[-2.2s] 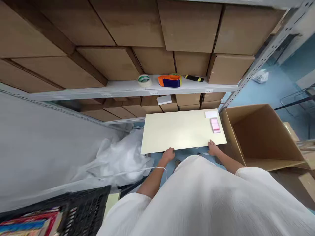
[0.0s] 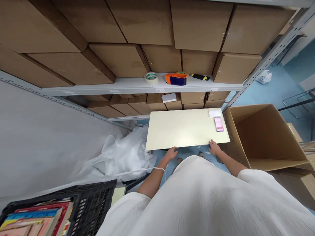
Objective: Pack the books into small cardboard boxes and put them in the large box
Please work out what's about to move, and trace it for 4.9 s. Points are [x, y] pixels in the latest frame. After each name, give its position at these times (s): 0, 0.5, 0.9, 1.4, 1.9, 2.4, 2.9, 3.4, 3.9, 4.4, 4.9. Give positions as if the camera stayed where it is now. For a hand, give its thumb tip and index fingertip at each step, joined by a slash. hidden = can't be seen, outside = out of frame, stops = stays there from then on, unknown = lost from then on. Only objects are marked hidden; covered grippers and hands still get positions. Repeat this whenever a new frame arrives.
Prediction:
small pink book with picture cover: hidden outside outside outside outside outside outside outside [127, 160] [163, 129] [166, 125]
left hand: [176, 151]/[178, 148] [174, 151]/[176, 147] [176, 154]/[176, 149] [162, 179]/[159, 172] [112, 228]/[109, 218] outside outside outside/[21, 233] [115, 162]/[120, 155] [158, 128]/[159, 130] [163, 127]/[163, 126]
right hand: [209, 149]/[209, 142] [197, 145]/[196, 139] [195, 140]/[191, 135] [172, 156]/[164, 154] [123, 198]/[112, 198] outside/[25, 235] outside/[9, 235] [11, 223]/[25, 210] [121, 157]/[123, 156] [169, 127]/[171, 123] [169, 127]/[171, 127]

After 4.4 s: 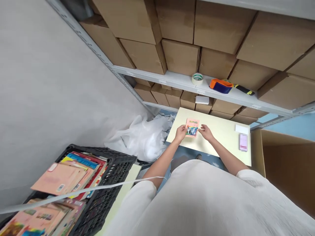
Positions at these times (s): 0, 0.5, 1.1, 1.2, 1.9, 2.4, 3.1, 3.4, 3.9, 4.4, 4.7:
small pink book with picture cover: [192, 128] [194, 125] [194, 121] [194, 122] [196, 122] [194, 124] [190, 128] [190, 126] [184, 117] [182, 115] [182, 114]
right hand: [198, 129]/[200, 125] [198, 128]/[198, 129] [192, 127]/[193, 126] [197, 126]/[199, 124] [197, 125]/[197, 123] [198, 128]/[199, 127] [194, 133]/[192, 133] [191, 139]/[189, 134] [186, 130]/[185, 124] [183, 127]/[182, 121] [193, 124]/[193, 119]

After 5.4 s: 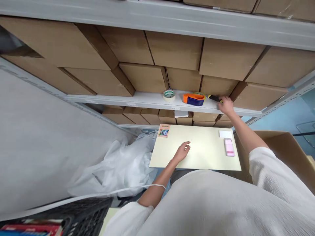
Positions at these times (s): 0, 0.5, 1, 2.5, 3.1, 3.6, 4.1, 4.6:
black and yellow utility knife: [215, 98] [215, 100] [219, 137] [219, 147] stops
orange and blue tape dispenser: [193, 100] [193, 100] [193, 100] [192, 99] [194, 102] [212, 132] [211, 143] [211, 141]
left hand: [189, 146]/[191, 143] [194, 148]/[195, 145] [201, 149]/[203, 147] [189, 151]/[190, 149] [185, 152]/[187, 150] [193, 154]/[195, 153] [192, 158]/[194, 157] [191, 158]/[193, 157]
right hand: [219, 102]/[219, 100] [218, 104]/[218, 102] [220, 142]/[222, 141] [197, 105]/[197, 97] [198, 109]/[198, 105] [210, 137]/[211, 136] [209, 147]/[210, 146] [208, 145]/[208, 144]

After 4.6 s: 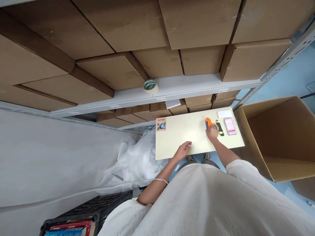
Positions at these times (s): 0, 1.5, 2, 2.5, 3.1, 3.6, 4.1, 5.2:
white foam wrap sheet: hidden hidden hidden hidden [132, 160] [130, 160] [124, 157] [166, 132]
left hand: [190, 146]/[192, 144] [154, 174]/[155, 168] [137, 187]/[138, 180] [130, 171]/[131, 167] [133, 160]/[131, 160] [131, 161]/[131, 158] [131, 160]/[134, 155] [158, 146]/[162, 144]
right hand: [207, 129]/[207, 128] [161, 154]/[161, 154] [144, 165]/[144, 166] [135, 158]/[134, 159] [140, 155]/[140, 156] [136, 155]/[138, 154] [132, 146]/[133, 143] [183, 126]/[185, 124]

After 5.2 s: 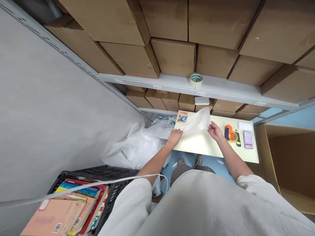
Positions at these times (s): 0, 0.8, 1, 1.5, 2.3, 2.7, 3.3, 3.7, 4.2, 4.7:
small pink book with picture cover: [183, 118] [183, 118] [183, 118] [183, 118] [183, 118] [183, 118] [182, 118] [182, 118] [192, 119] [204, 135]
white foam wrap sheet: [192, 125] [190, 133] [192, 135] [192, 136] stops
left hand: [179, 136]/[182, 135] [185, 139]/[186, 137] [183, 142]/[185, 135] [175, 143]/[179, 132] [182, 145]/[183, 134] [181, 143]/[182, 130] stops
right hand: [210, 124]/[211, 123] [202, 141]/[201, 135] [202, 143]/[201, 137] [201, 144]/[200, 138] [201, 143]/[202, 137] [188, 127]/[189, 126] [183, 123]/[187, 123] [183, 124]/[187, 122] [195, 121]/[195, 122] [207, 138]/[208, 140]

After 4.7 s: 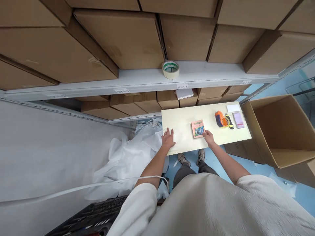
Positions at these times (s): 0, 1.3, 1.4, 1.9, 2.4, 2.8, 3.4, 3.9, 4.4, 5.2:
small pink book with picture cover: [198, 129] [196, 131] [197, 131] [196, 130] [197, 132] [192, 129] [185, 133] [193, 131] [198, 129] [200, 128]
white foam wrap sheet: [185, 136] [184, 136] [184, 136] [183, 136] [183, 136] [179, 136] [174, 135] [181, 134] [183, 132] [186, 132]
left hand: [175, 143]/[172, 129] [193, 144]/[196, 137] [193, 144]/[196, 138] [195, 142]/[200, 135] [199, 139]/[199, 134] [195, 135]/[193, 132] [180, 137]/[181, 135] [189, 137]/[190, 133] [195, 134]/[197, 129] [205, 137]/[207, 133]
right hand: [202, 131]/[202, 132] [201, 134]/[200, 133] [200, 135]/[199, 135] [203, 140]/[199, 138] [202, 131]/[201, 130] [196, 129]/[195, 130] [192, 134]/[191, 132] [199, 132]/[198, 129] [220, 128]/[217, 126] [229, 124]/[228, 121]

